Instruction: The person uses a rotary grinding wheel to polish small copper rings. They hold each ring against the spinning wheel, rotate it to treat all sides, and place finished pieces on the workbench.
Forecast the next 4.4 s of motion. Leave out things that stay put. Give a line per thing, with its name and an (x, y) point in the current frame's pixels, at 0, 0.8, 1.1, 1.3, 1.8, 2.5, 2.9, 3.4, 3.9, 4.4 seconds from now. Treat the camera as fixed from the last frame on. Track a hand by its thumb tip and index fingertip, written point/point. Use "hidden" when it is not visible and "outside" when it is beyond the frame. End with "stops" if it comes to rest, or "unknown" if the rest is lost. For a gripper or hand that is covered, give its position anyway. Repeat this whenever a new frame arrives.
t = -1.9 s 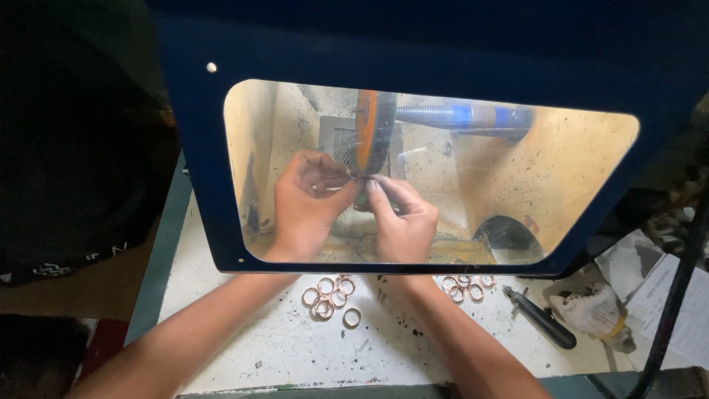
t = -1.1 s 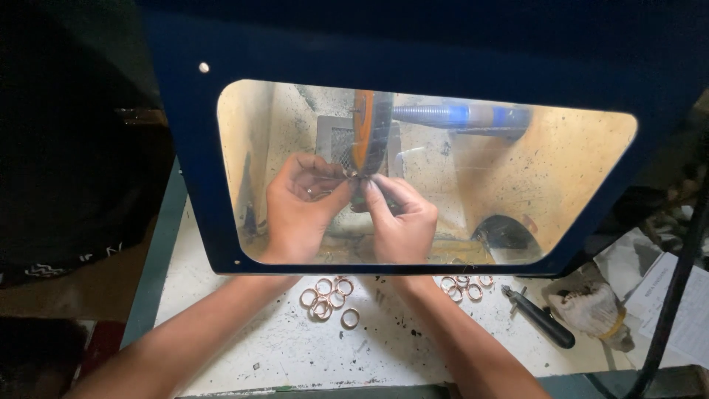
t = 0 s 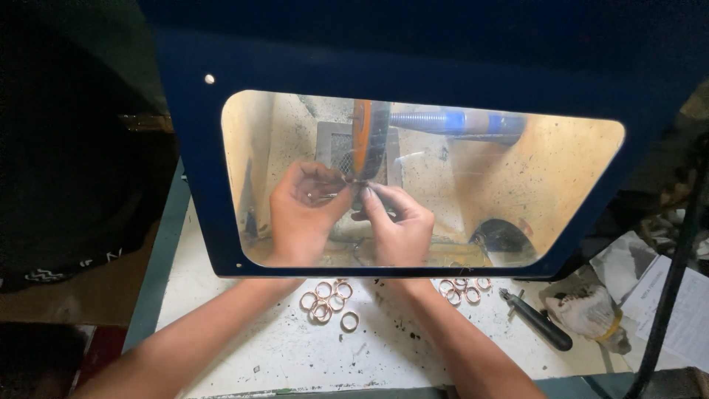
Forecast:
small copper ring: (359, 184) (355, 180) (357, 186) (358, 187) (362, 184) (361, 184) (362, 184) (361, 185) (372, 197) (460, 287)
left hand: (353, 191)/(331, 178) (347, 186)/(323, 176) (353, 184)/(331, 172) (354, 181)/(332, 169) (361, 180)/(341, 167) (362, 182)/(346, 169) (360, 183)/(346, 169) (357, 183)/(346, 170) (342, 186)/(341, 171) (321, 189)/(324, 176)
right hand: (360, 191)/(360, 182) (357, 185)/(357, 177) (360, 191)/(362, 185) (350, 196)/(359, 184) (359, 187)/(362, 182) (359, 188)/(360, 182) (360, 189)/(362, 181) (356, 191)/(360, 180) (369, 203)/(375, 193) (448, 295)/(453, 283)

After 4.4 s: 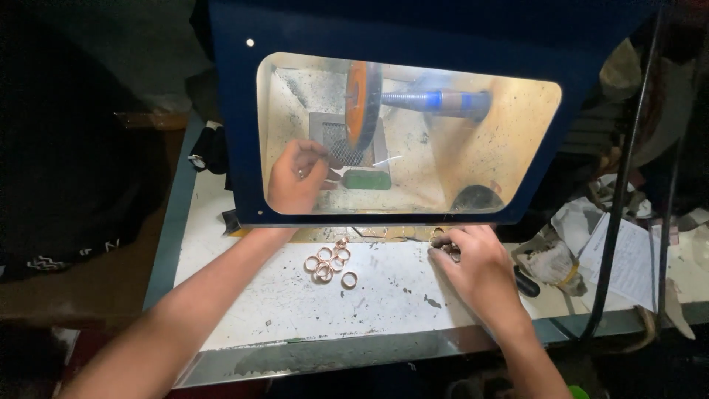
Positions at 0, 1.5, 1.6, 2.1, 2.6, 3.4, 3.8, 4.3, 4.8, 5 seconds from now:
left hand: (322, 163)/(324, 152) (345, 168)/(347, 150) (345, 169)/(344, 147) (352, 159)/(332, 134) (349, 157)/(326, 131) (348, 155)/(325, 135) (346, 153)/(323, 137) (351, 156)/(327, 142) (356, 166)/(339, 149) (349, 161)/(329, 137)
right hand: (435, 254)/(439, 244) (349, 166)/(349, 155) (347, 165)/(349, 155) (353, 156)/(353, 148) (350, 154)/(353, 149) (348, 153)/(349, 149) (351, 153)/(349, 149) (352, 159)/(351, 151) (357, 170)/(360, 161) (354, 165)/(356, 159)

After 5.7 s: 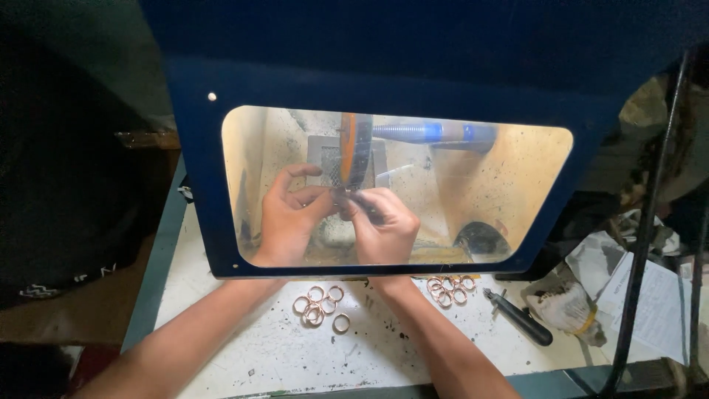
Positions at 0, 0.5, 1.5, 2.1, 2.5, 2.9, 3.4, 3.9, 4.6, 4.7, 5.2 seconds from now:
left hand: (340, 194)/(321, 171) (345, 205)/(322, 172) (348, 206)/(326, 180) (347, 204)/(324, 181) (342, 200)/(320, 181) (341, 209)/(330, 188) (346, 213)/(342, 197) (343, 197)/(345, 188) stops

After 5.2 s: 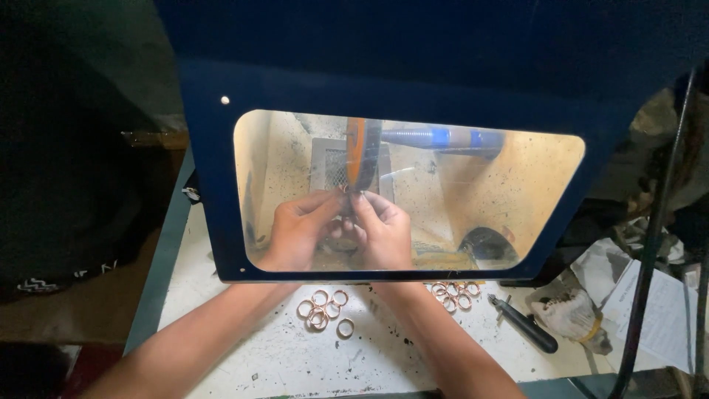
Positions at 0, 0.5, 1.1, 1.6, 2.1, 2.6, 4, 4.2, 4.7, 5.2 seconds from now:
small copper ring: (348, 192) (346, 189) (346, 209) (353, 194) (347, 190) (345, 190) (355, 195) (353, 195) (350, 192) (347, 196)
left hand: (350, 199)/(352, 190) (348, 196)/(354, 190) (341, 210)/(349, 202) (352, 196)/(346, 185) (348, 190)/(339, 180) (348, 193)/(337, 182) (361, 196)/(357, 188) (358, 194)/(355, 188) (357, 192)/(354, 188) (352, 201)/(345, 187)
right hand: (350, 191)/(338, 194) (345, 187)/(332, 193) (344, 213)/(336, 209) (357, 202)/(343, 202) (352, 191)/(338, 192) (345, 191)/(333, 194) (357, 195)/(354, 190) (354, 197)/(354, 190) (353, 198)/(356, 188) (342, 209)/(342, 194)

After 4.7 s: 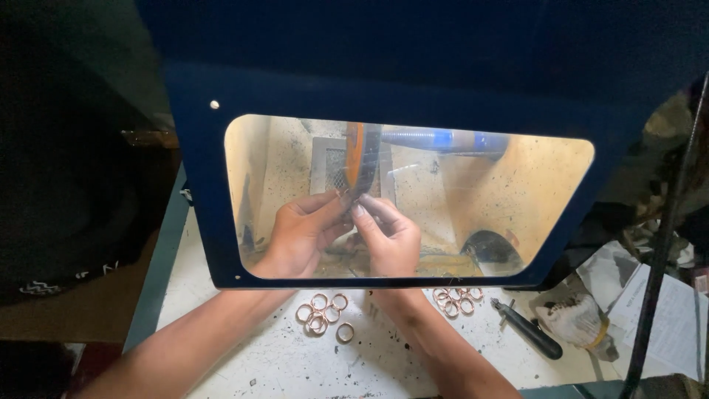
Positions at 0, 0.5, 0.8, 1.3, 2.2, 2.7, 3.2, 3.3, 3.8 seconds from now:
small copper ring: (349, 197) (345, 201) (350, 211) (356, 199) (348, 198) (356, 212) (355, 198) stops
left hand: (356, 198)/(353, 192) (350, 207)/(344, 192) (355, 223)/(350, 206) (364, 205)/(361, 200) (357, 209)/(354, 198) (354, 221)/(347, 202) (350, 205)/(334, 192) stops
right hand: (352, 204)/(356, 193) (341, 216)/(341, 200) (351, 220)/(347, 205) (356, 203)/(352, 196) (354, 204)/(348, 196) (361, 212)/(357, 200) (362, 205)/(361, 196) stops

